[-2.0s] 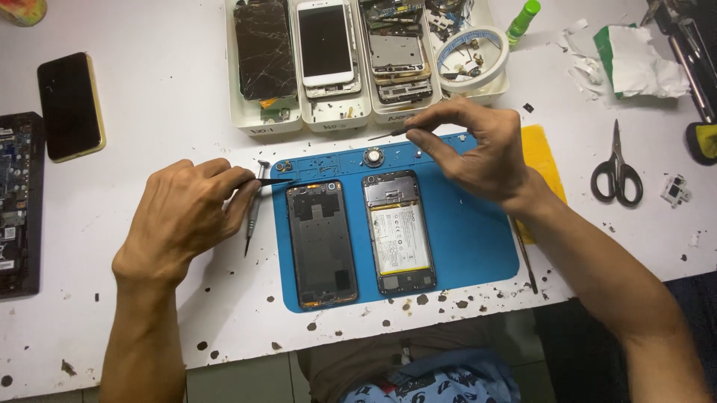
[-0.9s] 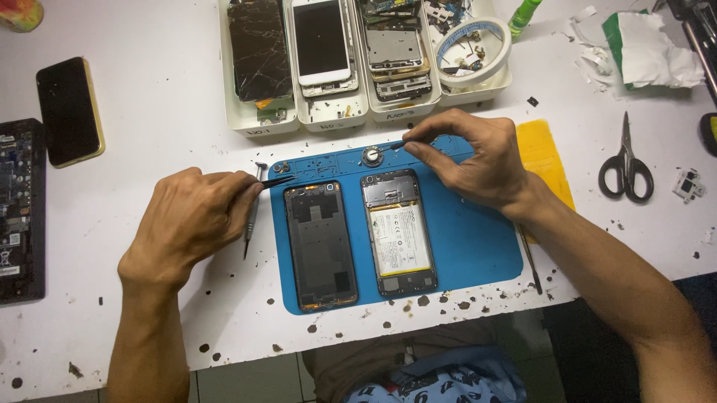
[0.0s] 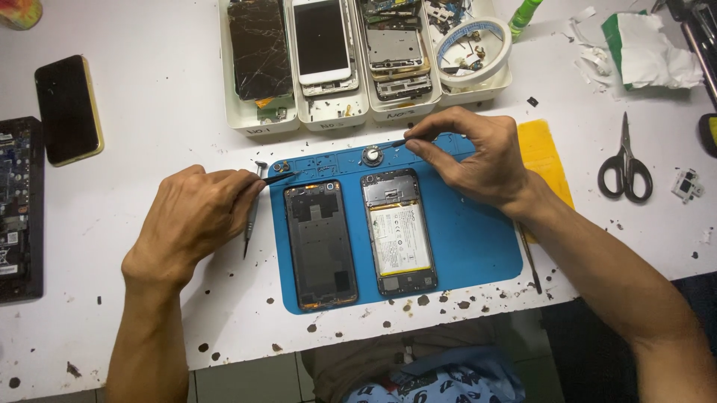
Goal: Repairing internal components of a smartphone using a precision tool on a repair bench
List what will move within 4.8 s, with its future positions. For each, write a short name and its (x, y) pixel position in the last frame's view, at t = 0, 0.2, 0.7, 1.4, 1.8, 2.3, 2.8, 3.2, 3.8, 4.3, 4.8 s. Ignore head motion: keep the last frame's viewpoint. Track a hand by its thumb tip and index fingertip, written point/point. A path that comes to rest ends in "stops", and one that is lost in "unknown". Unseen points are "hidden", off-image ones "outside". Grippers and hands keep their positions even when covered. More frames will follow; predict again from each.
black tweezers: (268, 181) (273, 190) (316, 227) (323, 248) (318, 252) stops
dark-handled precision screwdriver: (406, 141) (407, 138) (409, 141) (413, 137) (410, 138) (414, 139) (405, 145) (405, 155) stops
left hand: (256, 185)/(237, 197) (263, 198)/(259, 196) (303, 227)/(308, 222) (305, 239)/(322, 240) (300, 236)/(317, 238) (300, 248)/(317, 246) (313, 217)/(328, 209) (335, 173)/(365, 168) (333, 170)/(369, 167) stops
right hand: (409, 149)/(414, 132) (411, 144)/(415, 130) (415, 148)/(413, 136) (417, 131)/(408, 131) (412, 142)/(406, 132) (415, 145)/(409, 134) (414, 150)/(407, 145) (411, 155)/(402, 153) (413, 157)/(402, 157) (410, 152)/(402, 156) (412, 160)/(403, 157)

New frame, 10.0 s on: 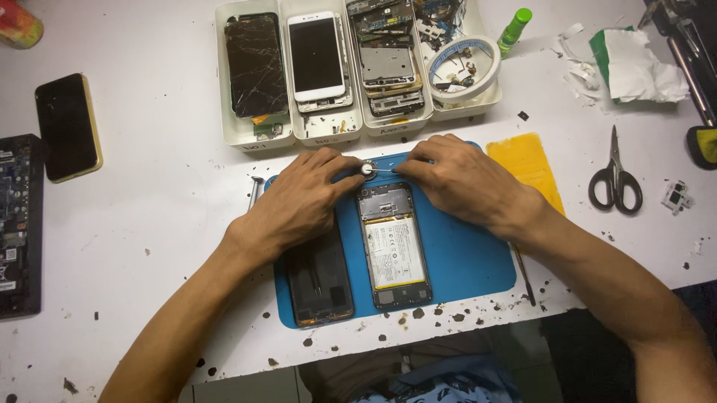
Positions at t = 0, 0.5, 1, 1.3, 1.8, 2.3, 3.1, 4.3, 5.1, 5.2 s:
right hand: (408, 173)/(401, 173) (397, 171)/(386, 172) (410, 168)/(403, 171) (409, 164)/(398, 168) (410, 167)/(400, 171) (409, 168)/(398, 171) (413, 165)/(401, 168) (409, 167)/(406, 170) (392, 171)/(384, 171) (396, 171)/(386, 171)

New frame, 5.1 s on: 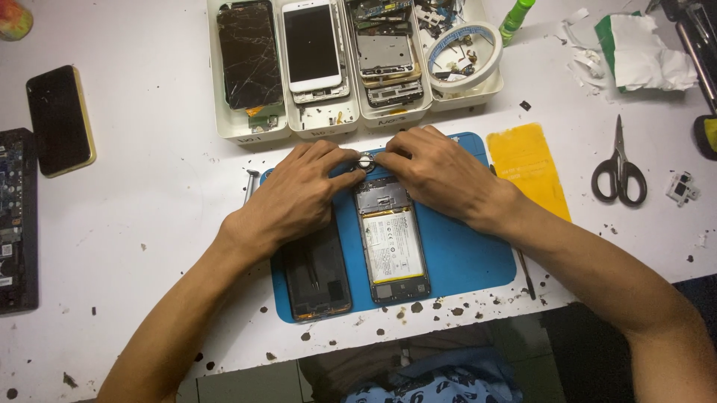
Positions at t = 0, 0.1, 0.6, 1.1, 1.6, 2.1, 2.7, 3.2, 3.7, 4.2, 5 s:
dark-handled precision screwdriver: (383, 160) (384, 160) (391, 160) (399, 159) (388, 160) (401, 161) (393, 159) (443, 162) (409, 160) (398, 158) (367, 164)
left hand: (320, 179)/(363, 178) (317, 180)/(362, 178) (317, 180)/(362, 178) (317, 179)/(361, 178) (316, 180)/(363, 179) (320, 180)/(362, 180) (318, 180)/(360, 178) (320, 182)/(360, 178) (303, 168)/(301, 169) (345, 231)/(359, 219) (360, 248)/(368, 238)
right hand: (389, 164)/(381, 163) (393, 163)/(384, 163) (400, 161)/(391, 163) (408, 159)/(399, 161) (399, 161)/(387, 162) (406, 161)/(398, 162) (403, 160)/(392, 162) (442, 167)/(426, 165) (411, 169)/(399, 162) (405, 159)/(394, 159) (364, 150)/(361, 149)

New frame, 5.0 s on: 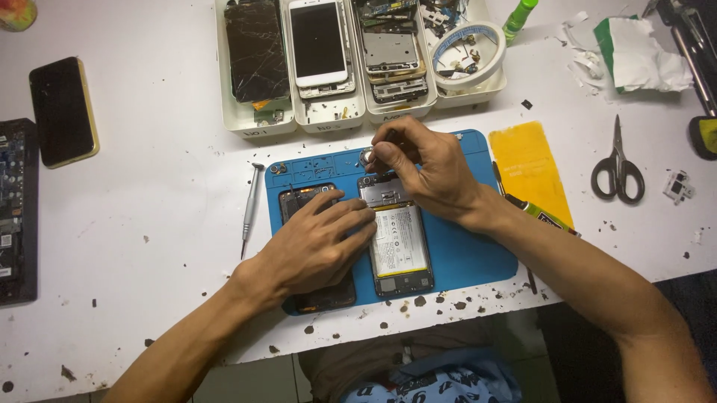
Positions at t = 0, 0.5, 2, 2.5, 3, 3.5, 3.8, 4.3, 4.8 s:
dark-handled precision screwdriver: (374, 157) (385, 158) (388, 163) (391, 166) (392, 165) (391, 165) (392, 166) (395, 163) (372, 171)
left hand: (364, 242)/(373, 231) (367, 242)/(378, 228) (379, 272)/(384, 208) (381, 274)/(381, 209) (380, 277)/(377, 215) (379, 277)/(376, 217) (380, 278)/(375, 217) (377, 276)/(377, 228) (379, 271)/(376, 240)
right hand: (372, 143)/(369, 142) (383, 145)/(379, 144) (384, 151)/(382, 152) (387, 152)/(382, 154) (387, 153)/(385, 155) (386, 154)/(383, 153) (388, 153)/(384, 154) (388, 150)/(384, 147) (371, 158)/(366, 159)

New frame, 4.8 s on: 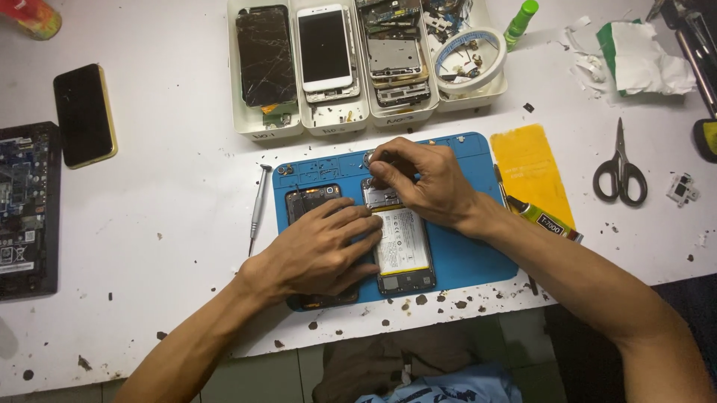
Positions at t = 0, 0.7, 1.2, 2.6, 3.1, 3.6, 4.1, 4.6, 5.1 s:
dark-handled precision screwdriver: (373, 172) (369, 175) (362, 181) (357, 176) stops
left hand: (380, 269)/(378, 239) (378, 270)/(380, 245) (365, 245)/(368, 231) (342, 209)/(353, 205) (341, 210)/(356, 203) (341, 211)/(362, 205) stops
right hand: (372, 160)/(367, 161) (367, 165)/(359, 162) (360, 170)/(355, 167) stops

